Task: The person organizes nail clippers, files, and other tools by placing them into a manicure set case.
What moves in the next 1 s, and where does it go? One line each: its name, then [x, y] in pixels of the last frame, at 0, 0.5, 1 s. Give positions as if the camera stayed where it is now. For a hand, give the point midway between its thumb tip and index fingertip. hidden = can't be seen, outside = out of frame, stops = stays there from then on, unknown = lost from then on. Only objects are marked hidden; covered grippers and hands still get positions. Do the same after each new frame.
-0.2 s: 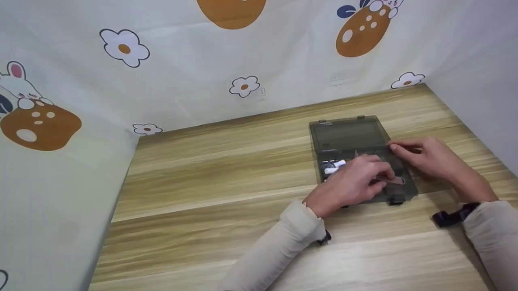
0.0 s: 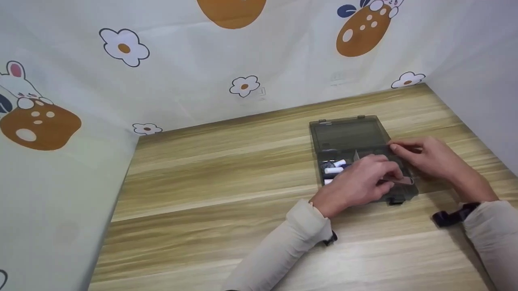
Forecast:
metal nail clipper: [398, 179] [394, 189] [388, 189]
left hand: [392, 184] [393, 185] [375, 182]

